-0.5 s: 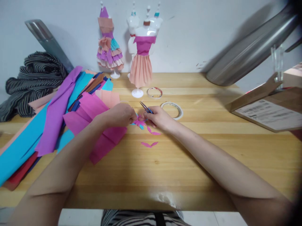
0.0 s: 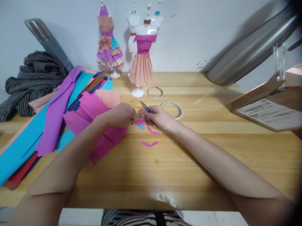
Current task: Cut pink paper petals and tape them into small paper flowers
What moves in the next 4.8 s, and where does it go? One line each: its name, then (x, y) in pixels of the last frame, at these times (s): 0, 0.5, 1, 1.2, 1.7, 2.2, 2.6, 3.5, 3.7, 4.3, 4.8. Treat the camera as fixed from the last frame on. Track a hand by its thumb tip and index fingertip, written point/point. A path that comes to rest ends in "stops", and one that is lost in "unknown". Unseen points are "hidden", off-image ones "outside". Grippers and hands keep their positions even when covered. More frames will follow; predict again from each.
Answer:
blue-handled thread snips: (147, 108) (150, 107) (149, 106) (150, 105) (149, 107) (151, 104) (150, 107) (161, 96) (159, 99) (166, 100) (166, 107)
right hand: (145, 116)/(145, 119) (145, 113)/(146, 115) (144, 113)/(146, 114) (144, 112)/(147, 113) (144, 114)/(145, 114) (145, 111)/(147, 113) (145, 114)/(145, 115) (152, 103)/(151, 105) (151, 105)/(153, 109) (165, 102)/(165, 104) (163, 109)/(160, 107)

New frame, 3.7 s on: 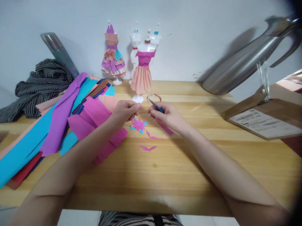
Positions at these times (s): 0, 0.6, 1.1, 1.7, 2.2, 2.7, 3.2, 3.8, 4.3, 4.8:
blue-handled thread snips: (157, 107) (164, 108) (164, 113) (168, 110) stops
pink paper petal pair: (149, 149) (149, 149) (149, 149) (147, 151) (148, 139) (144, 127) (144, 124) (137, 122) (140, 117) (141, 118)
left hand: (141, 105)/(141, 112) (144, 114)/(142, 122) (139, 147)/(138, 147) (141, 138)/(141, 140) (137, 140)/(141, 139) (142, 130)/(137, 131) (141, 124)/(138, 126) (131, 122)/(133, 124) (138, 118)/(137, 120) (141, 120)/(138, 121)
right hand: (151, 112)/(152, 115) (164, 109)/(163, 111) (161, 115)/(159, 113) (154, 149)/(149, 147) (148, 138)/(153, 141) (145, 128)/(149, 130) (149, 125)/(150, 129) (147, 128)/(151, 128) (143, 119)/(140, 116) (142, 116)/(146, 118)

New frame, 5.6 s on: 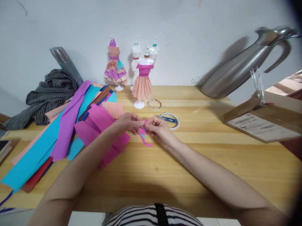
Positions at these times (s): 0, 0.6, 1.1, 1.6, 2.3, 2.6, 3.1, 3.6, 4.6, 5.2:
pink paper petal pair: (143, 124) (145, 124) (160, 125) (157, 125) (139, 131) stops
left hand: (148, 123)/(142, 125) (144, 128)/(141, 125) (140, 127)/(139, 129) (140, 132)/(147, 118) (140, 127)/(137, 126) (137, 128)/(138, 128) stops
right hand: (143, 125)/(147, 126) (147, 122)/(149, 125) (149, 126)/(147, 125) (148, 128)/(150, 129) (141, 127)/(142, 132) (142, 129)/(141, 132) (147, 126)/(143, 128) (148, 127)/(144, 128) (147, 130)/(141, 132) (143, 131)/(141, 132)

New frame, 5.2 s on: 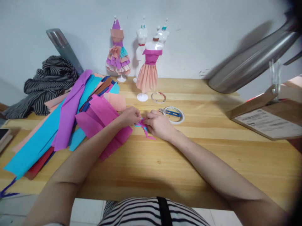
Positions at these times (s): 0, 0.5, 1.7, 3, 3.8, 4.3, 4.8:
blue-handled thread snips: (172, 113) (172, 113) (172, 113) (170, 112) (158, 118) stops
left hand: (139, 120)/(140, 121) (139, 120)/(139, 120) (137, 111)/(137, 114) (141, 114)/(142, 117) (144, 116)/(144, 117) (142, 116)/(142, 119) (142, 117)/(141, 121)
right hand: (146, 123)/(144, 125) (147, 125)/(142, 127) (154, 138)/(156, 141) (173, 114)/(171, 114) (161, 121)/(161, 118) stops

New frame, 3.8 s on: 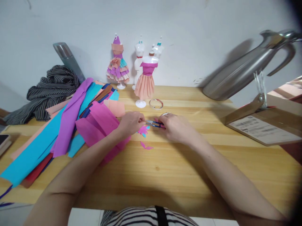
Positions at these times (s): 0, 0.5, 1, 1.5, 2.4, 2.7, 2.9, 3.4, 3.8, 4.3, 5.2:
blue-handled thread snips: (155, 124) (155, 125) (155, 124) (167, 114) (155, 117) (154, 119) (154, 119) (154, 120) (169, 112) (170, 122) (170, 122)
left hand: (142, 122)/(143, 123) (140, 123)/(141, 125) (141, 123)/(140, 127) (150, 117)/(145, 119) (151, 117)/(146, 119) (151, 118)/(147, 119) (152, 119)/(147, 120) (152, 121)/(148, 122) (148, 115)/(144, 118) (151, 120)/(149, 122) (153, 125)/(153, 128)
right hand: (158, 127)/(159, 124) (159, 127)/(159, 123) (159, 127)/(158, 124) (167, 125)/(165, 122) (156, 119)/(159, 124) (154, 121)/(158, 126) (154, 121)/(158, 127) (154, 122)/(156, 128) (166, 112)/(169, 118) (159, 119)/(158, 119) (158, 126)/(158, 128)

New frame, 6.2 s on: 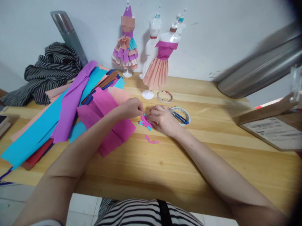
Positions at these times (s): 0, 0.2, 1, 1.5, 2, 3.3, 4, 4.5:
left hand: (140, 113)/(141, 116) (138, 117)/(141, 122) (136, 119)/(146, 126) (139, 120)/(143, 126) (140, 120)/(140, 124) (139, 119)/(143, 124) (140, 119)/(143, 124) unknown
right hand: (147, 120)/(149, 123) (148, 120)/(149, 123) (149, 122)/(148, 123) (149, 123)/(150, 126) (149, 124)/(150, 126) (152, 124)/(149, 125) (153, 121)/(144, 112) (153, 122)/(144, 110)

